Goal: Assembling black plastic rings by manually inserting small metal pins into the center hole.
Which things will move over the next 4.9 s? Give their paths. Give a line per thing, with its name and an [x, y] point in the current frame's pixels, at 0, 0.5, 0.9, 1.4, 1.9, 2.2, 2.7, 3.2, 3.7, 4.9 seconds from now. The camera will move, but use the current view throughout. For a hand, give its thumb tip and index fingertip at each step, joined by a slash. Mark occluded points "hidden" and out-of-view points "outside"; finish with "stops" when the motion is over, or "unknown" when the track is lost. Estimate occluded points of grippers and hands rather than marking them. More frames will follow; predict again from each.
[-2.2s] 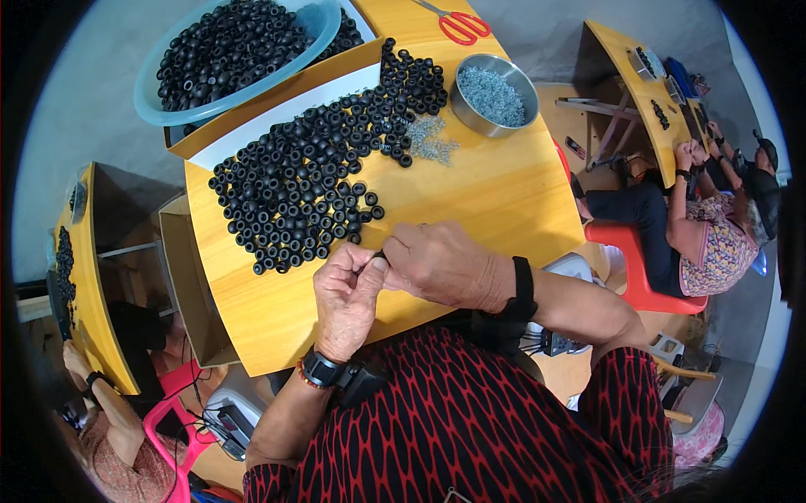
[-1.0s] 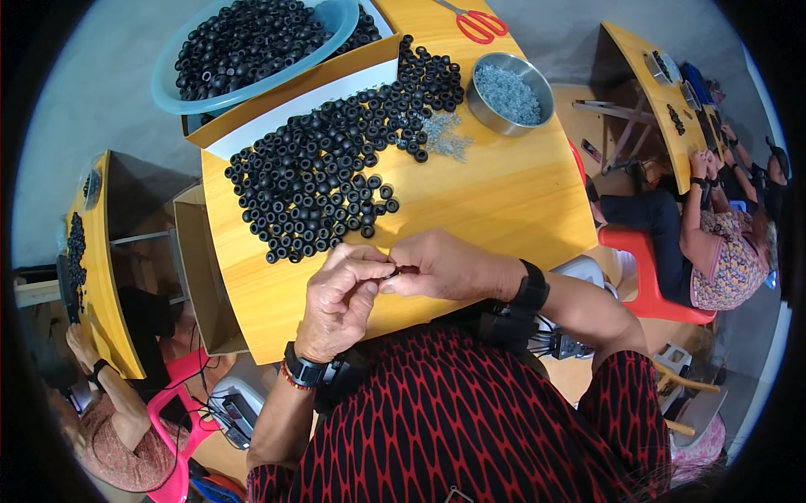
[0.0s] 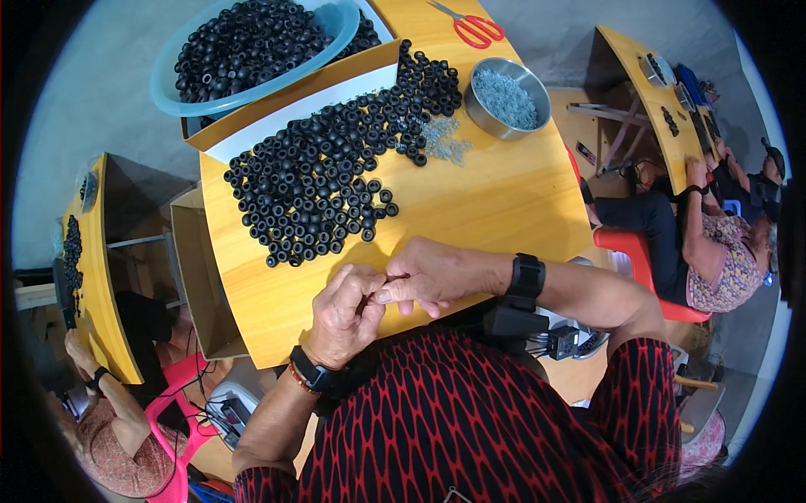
black plastic ring: hidden hidden [386, 268] [387, 254] [379, 259] [379, 256] [381, 267] [384, 258] [383, 252] [382, 251]
left hand: [387, 293]/[380, 284] [389, 289]/[383, 281] [388, 281]/[383, 271] [374, 264]/[381, 254] [369, 265]/[371, 254] [370, 266]/[373, 250] [364, 271]/[371, 258] [370, 256]/[376, 253] [369, 247]/[378, 245] [375, 253]/[380, 254]
right hand: [382, 298]/[411, 306] [386, 294]/[407, 304] [385, 289]/[400, 291] [393, 272]/[400, 243] [391, 277]/[375, 244] [389, 283]/[386, 253] [384, 285]/[380, 254] [394, 273]/[396, 247] [385, 276]/[395, 249] [392, 272]/[390, 241]

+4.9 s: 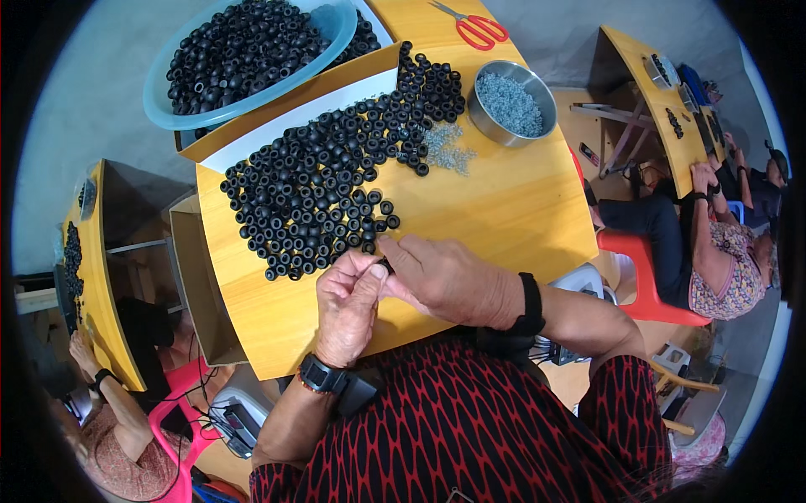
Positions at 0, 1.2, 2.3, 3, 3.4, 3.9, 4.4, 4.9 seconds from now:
black plastic ring: [383, 265] [409, 330] [394, 302] [321, 303] [214, 299] hidden hidden hidden
black plastic ring: hidden hidden hidden hidden hidden [419, 170] [397, 168] [364, 299]
left hand: [376, 267]/[381, 268] [397, 329]/[405, 334] [391, 324]/[380, 299] [323, 312]/[316, 298] [218, 316]/[217, 290] [270, 300]/[254, 277] [287, 300]/[277, 284] [350, 297]/[355, 281]
right hand: [393, 287]/[391, 255] [408, 361]/[420, 336] [401, 317]/[398, 303] [411, 302]/[401, 293] [406, 297]/[401, 293] [430, 190]/[422, 170] [402, 176]/[409, 169] [366, 309]/[362, 295]

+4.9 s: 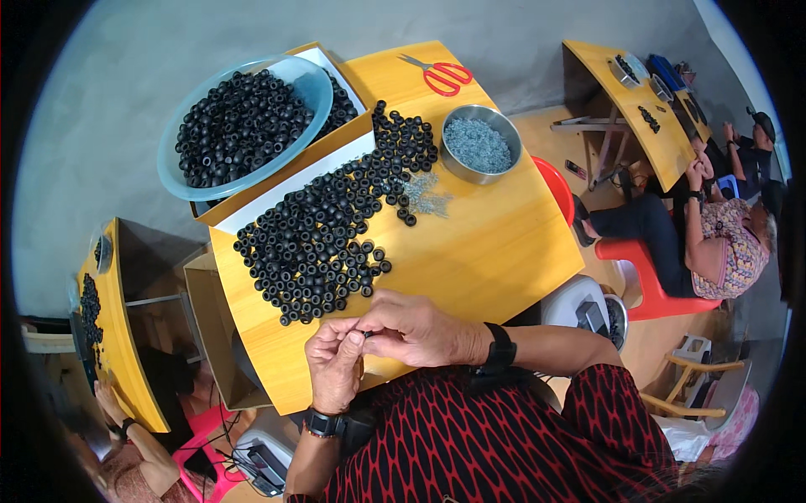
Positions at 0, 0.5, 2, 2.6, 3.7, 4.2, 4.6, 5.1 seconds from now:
black plastic ring: [368, 334] [374, 328] [365, 319] [371, 321] [372, 353] [375, 396] [417, 439] [426, 444]
small black plastic insert: hidden hidden hidden hidden [435, 351] [437, 384] [455, 449] [453, 445]
left hand: [356, 333]/[359, 320] [367, 326]/[371, 319] [369, 326]/[362, 317] [372, 324]/[366, 319] [368, 356]/[364, 346] [370, 402]/[364, 392] [413, 445]/[409, 434] [419, 449]/[416, 438]
right hand: [370, 343]/[365, 330] [394, 300]/[394, 301] [378, 326]/[370, 316] [381, 228]/[384, 218] [443, 357]/[430, 350] [445, 390]/[428, 379] [465, 450]/[442, 446] [469, 443]/[453, 443]

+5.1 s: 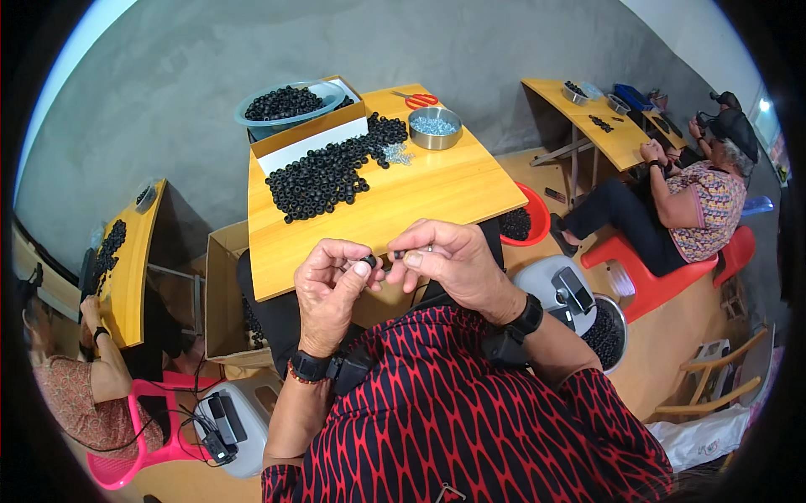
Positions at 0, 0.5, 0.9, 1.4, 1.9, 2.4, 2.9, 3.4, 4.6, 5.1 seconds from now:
black plastic ring: [370, 262] [389, 271] [389, 267] [382, 264] [384, 263] [381, 261] [377, 260] [374, 259] hidden [354, 254]
small black plastic insert: [393, 255] [421, 240] [409, 244] [397, 252] [389, 250] hidden hidden hidden hidden hidden
left hand: [363, 263]/[361, 252] [385, 271]/[384, 263] [382, 268]/[383, 261] [381, 269]/[374, 254] [384, 270]/[375, 258] [381, 269]/[376, 257] [379, 265]/[374, 257] [376, 260]/[373, 254] [349, 252]/[360, 250] [345, 248]/[356, 251]
right hand: [409, 257]/[392, 248] [420, 248]/[414, 235] [412, 250]/[398, 238] [406, 252]/[399, 242] [401, 250]/[393, 245] [400, 258]/[390, 250] [397, 264]/[383, 254] [397, 251]/[374, 251] [364, 275]/[371, 256] [363, 264]/[371, 254]

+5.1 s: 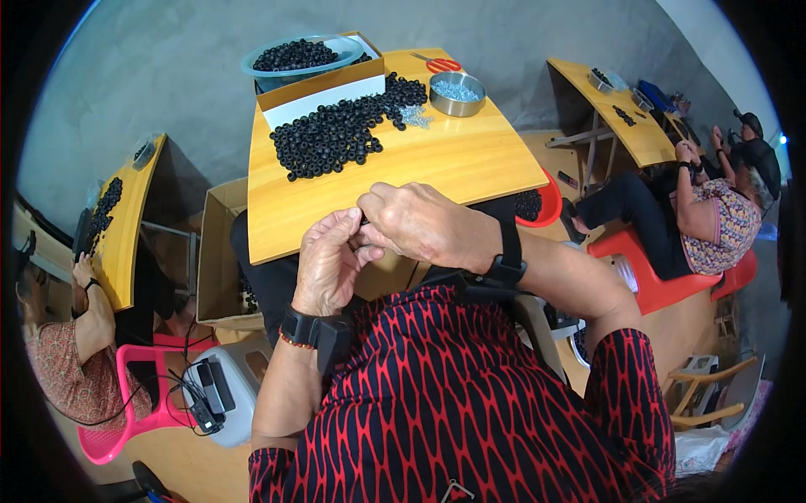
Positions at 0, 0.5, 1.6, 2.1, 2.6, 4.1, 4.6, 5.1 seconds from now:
black plastic ring: hidden hidden hidden hidden [398, 124] [395, 145] hidden hidden
left hand: [353, 212]/[365, 216] [361, 217]/[370, 221] [207, 226]/[208, 231] [263, 218]/[247, 207] [330, 202]/[289, 164] [338, 201]/[303, 165] stops
right hand: [372, 231]/[382, 221] [378, 231]/[374, 208] [401, 219]/[406, 206] [390, 158]/[395, 147] [402, 142]/[402, 131] [398, 150]/[401, 140] [405, 118]/[399, 109] [414, 119]/[408, 116]

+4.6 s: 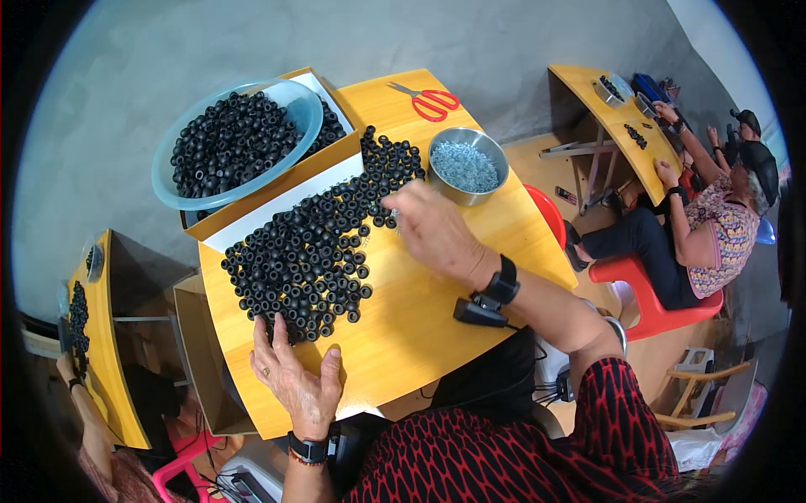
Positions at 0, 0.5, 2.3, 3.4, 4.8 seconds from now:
right hand: [398, 222]/[388, 209] [407, 210]/[399, 205] [414, 222]/[416, 219] [394, 230]/[390, 217] [383, 233]/[394, 222]

